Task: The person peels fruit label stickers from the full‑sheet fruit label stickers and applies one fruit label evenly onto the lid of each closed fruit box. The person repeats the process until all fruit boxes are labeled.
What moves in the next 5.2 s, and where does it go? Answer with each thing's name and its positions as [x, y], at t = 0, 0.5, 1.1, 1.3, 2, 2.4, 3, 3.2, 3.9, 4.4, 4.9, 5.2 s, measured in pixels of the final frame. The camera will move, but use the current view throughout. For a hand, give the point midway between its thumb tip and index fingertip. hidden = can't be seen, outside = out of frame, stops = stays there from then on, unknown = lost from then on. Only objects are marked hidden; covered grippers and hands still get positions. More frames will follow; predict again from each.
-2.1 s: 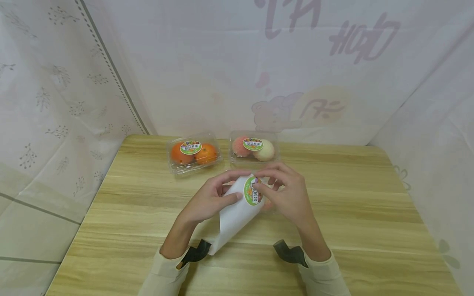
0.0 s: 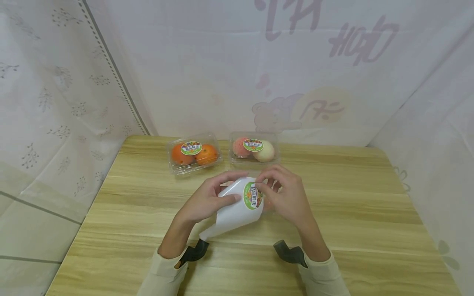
white sticker backing sheet: [236, 209] [234, 208] [228, 204] [224, 205] [219, 211] [219, 211] [201, 216] [195, 216] [180, 210] [176, 209] stops
oval fruit label sticker: [253, 196] [251, 195] [247, 191] [245, 190] [244, 189] [247, 185] [249, 184] [250, 184] [259, 180] [260, 179] [260, 180] [258, 182]
left hand: [253, 187] [251, 188] [242, 185] [237, 185] [227, 187] [215, 188] [188, 194] [179, 193] [164, 194] [176, 189] [221, 178] [248, 176]
right hand: [266, 186] [266, 186] [266, 185] [265, 185] [264, 186] [265, 185] [267, 184] [268, 183] [277, 180] [280, 178] [281, 177] [276, 178]

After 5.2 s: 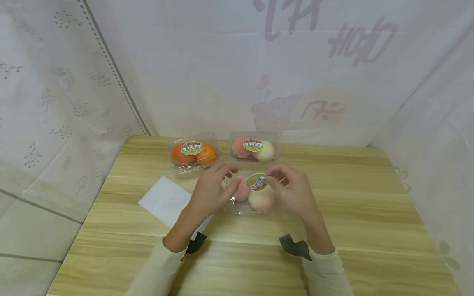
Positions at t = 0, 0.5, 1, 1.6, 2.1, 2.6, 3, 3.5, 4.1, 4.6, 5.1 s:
oval fruit label sticker: [257, 182] [257, 185] [252, 177] [249, 168] [252, 169] [253, 173] [253, 177] [253, 181] [253, 185] stops
left hand: [247, 176] [262, 179] [255, 172] [251, 168] [255, 168] [255, 170] [252, 174] [253, 177] [256, 184] stops
right hand: [275, 177] [273, 178] [272, 173] [263, 174] [267, 172] [269, 175] [268, 176] [268, 179] [267, 182] [264, 186] [263, 187]

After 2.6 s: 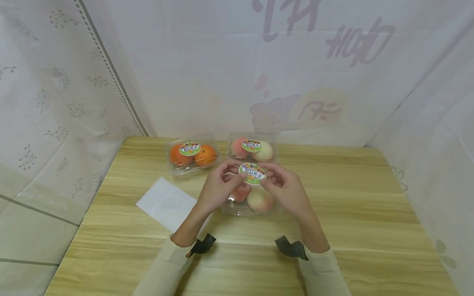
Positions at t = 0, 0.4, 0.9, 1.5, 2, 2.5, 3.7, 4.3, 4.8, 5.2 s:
oval fruit label sticker: [252, 173] [252, 177] [252, 182] [252, 186] [252, 188] stops
left hand: [254, 171] [251, 175] [252, 178] [255, 185] [253, 186] [254, 188] [253, 189] [253, 189] [251, 189] [245, 187]
right hand: [268, 175] [267, 176] [267, 179] [266, 183] [263, 187] [262, 188] [259, 190] [265, 190] [268, 190] [271, 190]

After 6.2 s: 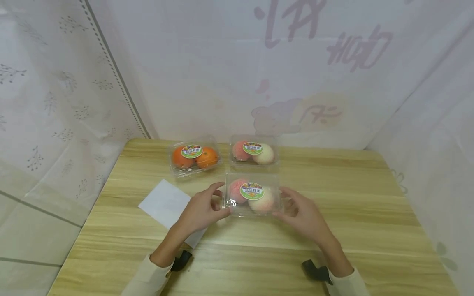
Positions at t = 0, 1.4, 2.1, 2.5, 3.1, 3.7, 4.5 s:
oval fruit label sticker: [252, 192] [291, 195] [307, 189] [309, 182] [313, 171] [314, 166] [316, 164]
clear plastic box of peaches: [252, 197] [290, 201] [304, 196] [308, 187] [310, 178] [312, 172] [313, 170]
left hand: [237, 197] [274, 199] [290, 192] [294, 183] [298, 172] [299, 167] [301, 166]
right hand: [284, 201] [322, 212] [339, 209] [340, 200] [343, 188] [343, 182] [345, 181]

